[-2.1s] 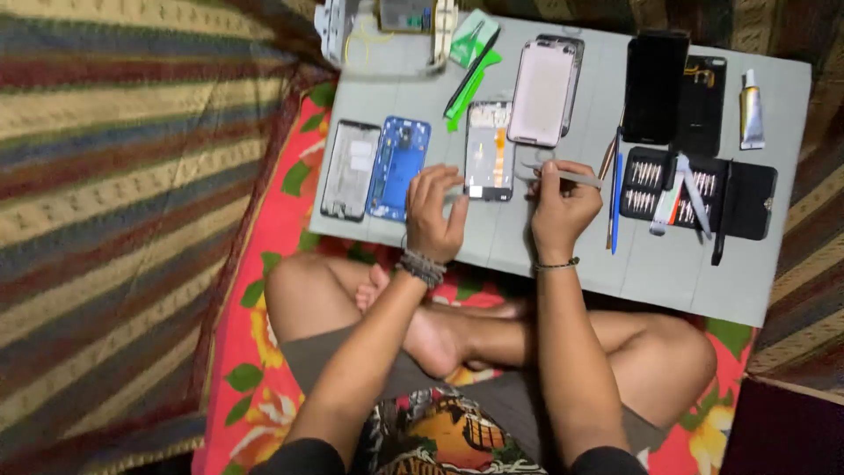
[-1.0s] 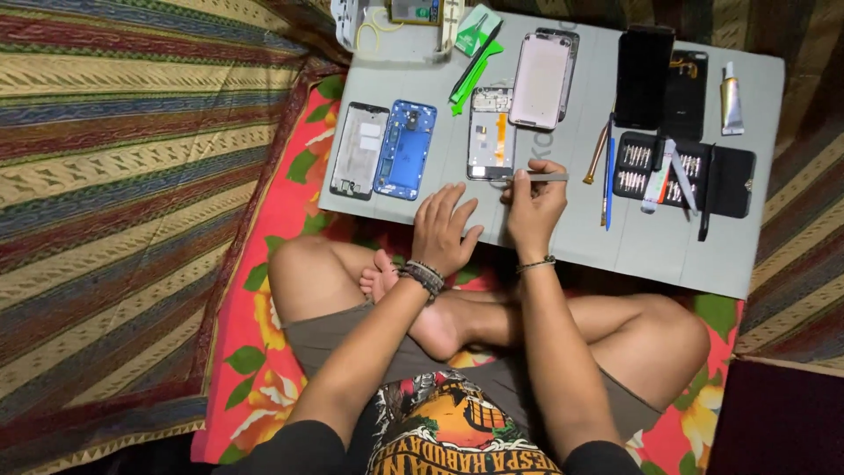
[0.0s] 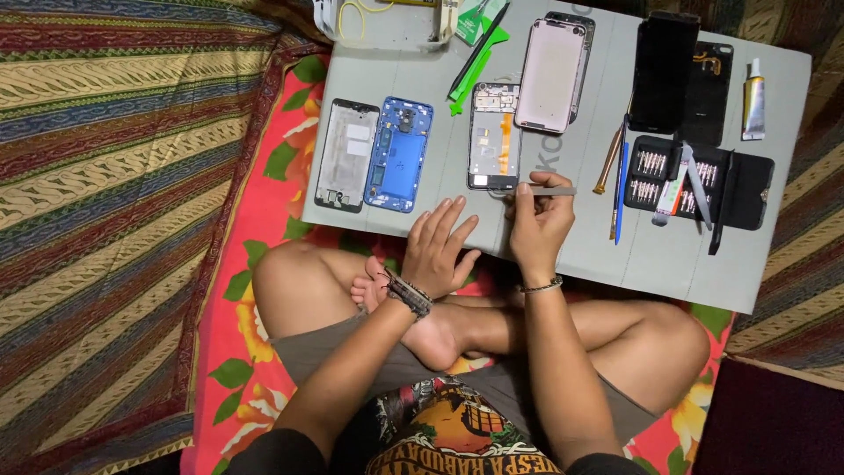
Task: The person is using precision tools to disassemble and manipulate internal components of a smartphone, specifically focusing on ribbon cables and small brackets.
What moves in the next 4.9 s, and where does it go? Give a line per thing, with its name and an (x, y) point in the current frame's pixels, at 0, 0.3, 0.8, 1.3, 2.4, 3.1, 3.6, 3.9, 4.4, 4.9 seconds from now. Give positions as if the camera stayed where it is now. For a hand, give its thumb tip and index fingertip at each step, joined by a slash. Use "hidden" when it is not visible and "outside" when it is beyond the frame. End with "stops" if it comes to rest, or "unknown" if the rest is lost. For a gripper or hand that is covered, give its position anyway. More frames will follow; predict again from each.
curved metal tweezers: (542, 191) (545, 192) (564, 162) (571, 157) (578, 156) (585, 227) (566, 278) (567, 284) (576, 247) (587, 206)
left hand: (481, 248)/(478, 215) (480, 248)/(478, 214) (496, 195)/(488, 162) (519, 145)/(519, 134) (518, 120)/(517, 115) (497, 148)/(509, 160) (508, 188)/(516, 197) (514, 190)/(513, 202) (507, 178)/(511, 190) (505, 194)/(496, 152)
right hand: (526, 184)/(534, 177) (528, 185)/(537, 180) (548, 148)/(550, 146) (559, 139)/(559, 140) (567, 139)/(567, 141) (557, 207)/(567, 195) (541, 252)/(551, 240) (538, 259)/(549, 246) (546, 217)/(552, 209) (577, 187)/(574, 187)

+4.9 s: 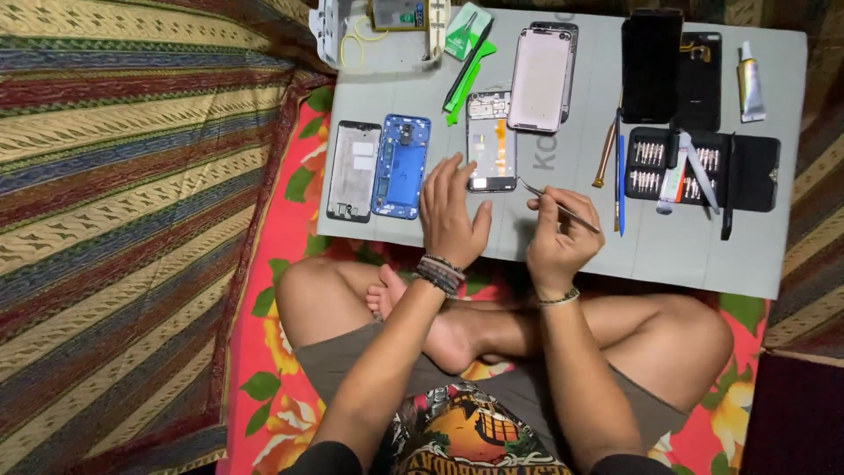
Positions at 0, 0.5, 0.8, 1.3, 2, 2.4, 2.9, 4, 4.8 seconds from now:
curved metal tweezers: (559, 206) (515, 213) (513, 212) (512, 210) (529, 206) (535, 207) (599, 169) (599, 172) (561, 139)
left hand: (488, 201)/(475, 163) (470, 214)/(463, 182) (463, 214)/(459, 184) (465, 214)/(462, 185) (460, 215)/(476, 195) (463, 216)/(478, 194) (586, 365)/(577, 349) (597, 392)/(595, 382) (479, 180)/(479, 169)
right hand: (548, 189)/(546, 190) (501, 201)/(501, 200) (499, 202)/(498, 201) (498, 200)/(497, 199) (515, 198)/(513, 196) (521, 200)/(518, 196) (590, 159)/(582, 159) (583, 172)/(579, 170) (545, 129)/(547, 127)

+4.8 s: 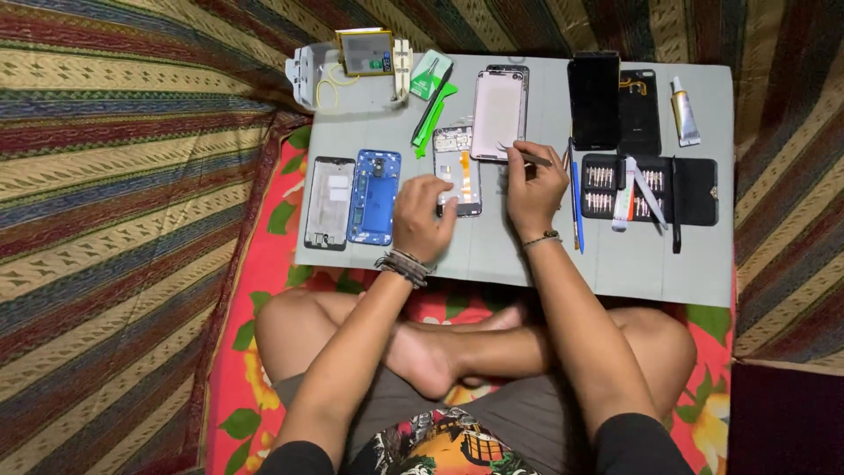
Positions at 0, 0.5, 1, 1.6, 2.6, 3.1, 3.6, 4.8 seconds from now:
curved metal tweezers: (526, 156) (511, 146) (508, 148) (511, 158) (491, 203) (516, 206) (484, 237) (525, 263)
left hand: (455, 198)/(453, 188) (441, 191)/(432, 182) (438, 190)/(431, 183) (438, 191)/(428, 176) (438, 196)/(444, 197) (413, 203)/(421, 202) (413, 200)/(421, 194) (405, 203)/(425, 202)
right hand: (511, 148)/(513, 146) (497, 139)/(500, 140) (494, 141)/(495, 142) (496, 148)/(497, 148) (482, 196)/(478, 198) (499, 199)/(498, 201) (460, 228)/(472, 218) (487, 243)/(502, 237)

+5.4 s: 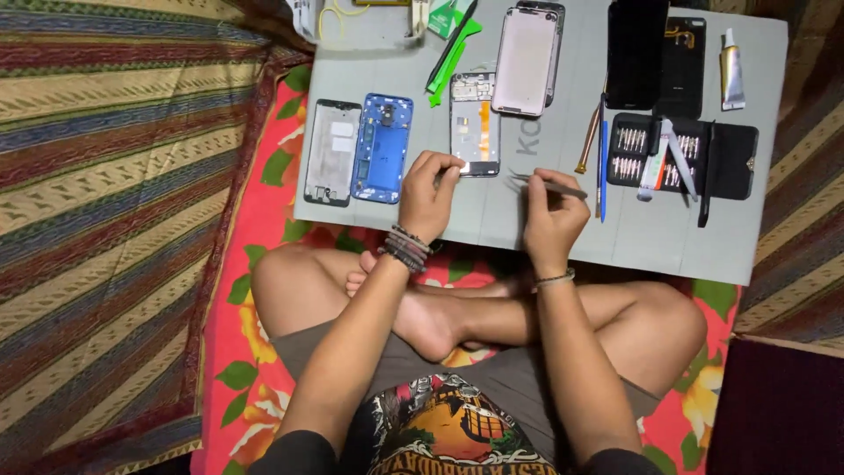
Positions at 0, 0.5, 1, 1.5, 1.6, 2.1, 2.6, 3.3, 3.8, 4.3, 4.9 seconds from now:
curved metal tweezers: (549, 185) (529, 208) (513, 238) (527, 240) (533, 236) (540, 218) (534, 217) (554, 208) (518, 200) (503, 191) (499, 193)
left hand: (455, 165)/(463, 165) (459, 166)/(467, 161) (463, 174)/(478, 167) (468, 179)/(484, 175) (470, 179)/(486, 173) (470, 171)/(486, 162) (472, 170)/(485, 162) (463, 168)/(479, 152) (464, 185)/(467, 173) (451, 181)/(453, 163) (446, 184)/(451, 163)
right hand: (533, 176)/(534, 174) (508, 192)/(522, 189) (482, 274)/(498, 223) (494, 230)/(509, 221) (506, 217)/(516, 213) (515, 204)/(526, 200) (513, 201)/(522, 199) (538, 194)/(545, 197) (506, 188)/(506, 190) (489, 180)/(487, 180) (487, 183)/(487, 183)

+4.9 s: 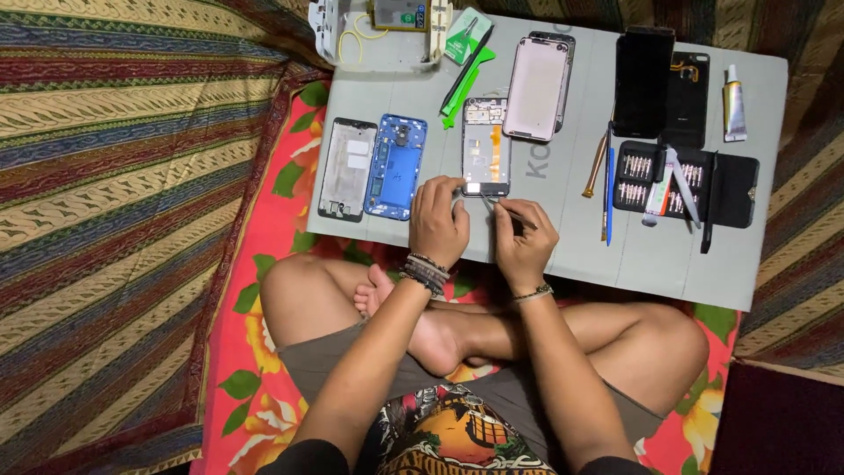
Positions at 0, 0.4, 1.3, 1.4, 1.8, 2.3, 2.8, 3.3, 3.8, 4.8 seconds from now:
curved metal tweezers: (510, 212) (509, 213) (565, 199) (582, 192) (578, 160) (572, 145) (567, 147) (555, 147) (552, 148) (546, 152)
copper precision screwdriver: (596, 165) (596, 165) (596, 165) (596, 165) (596, 165) (596, 165) (596, 165) (596, 165) (604, 139) hidden
left hand: (458, 202)/(464, 182) (458, 201)/(464, 184) (449, 195)/(455, 176) (446, 197)/(459, 178) (446, 191)/(457, 164) (470, 157)/(483, 120) (478, 158)/(484, 136) (476, 158)/(482, 140) (475, 158)/(481, 144) (487, 157)/(487, 148)
right hand: (499, 203)/(499, 203) (498, 204)/(498, 204) (554, 187)/(554, 187) (568, 178)/(568, 176) (562, 148)/(571, 145) (556, 137)/(563, 133) (556, 138)/(555, 134) (548, 139)/(542, 134) (543, 142)/(540, 132) (536, 141)/(539, 140)

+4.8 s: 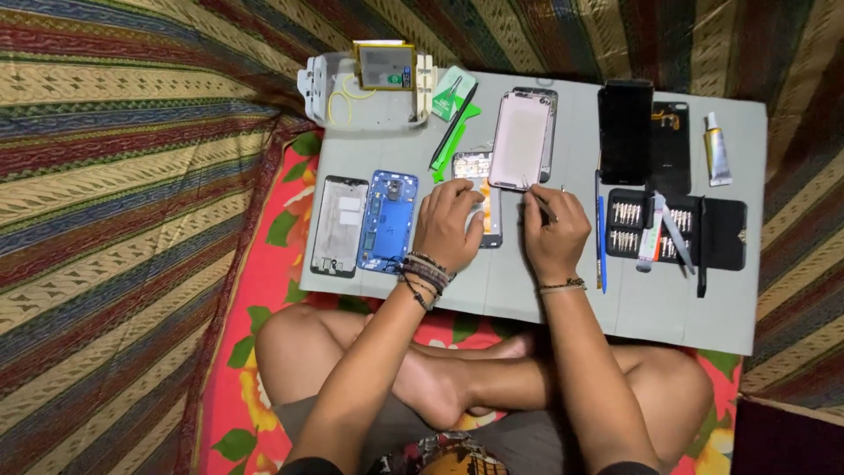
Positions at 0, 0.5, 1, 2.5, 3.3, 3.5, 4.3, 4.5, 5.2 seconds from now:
curved metal tweezers: (539, 203) (542, 201) (543, 201) (541, 203) (545, 205) (552, 215) (535, 236) (534, 235) (519, 235)
left hand: (481, 210)/(480, 201) (480, 211)/(478, 199) (481, 210)/(478, 201) (479, 213)/(475, 204) (478, 211)/(476, 202) (476, 207)/(478, 196) (482, 234)/(483, 222) (478, 237)/(476, 227) (468, 250)/(470, 250)
right hand: (529, 192)/(532, 192) (532, 191)/(534, 190) (535, 190)/(534, 191) (531, 197)/(530, 192) (535, 197)/(531, 193) (536, 201)/(532, 197) (513, 233)/(511, 227) (511, 232)/(509, 228) (502, 239)/(500, 234)

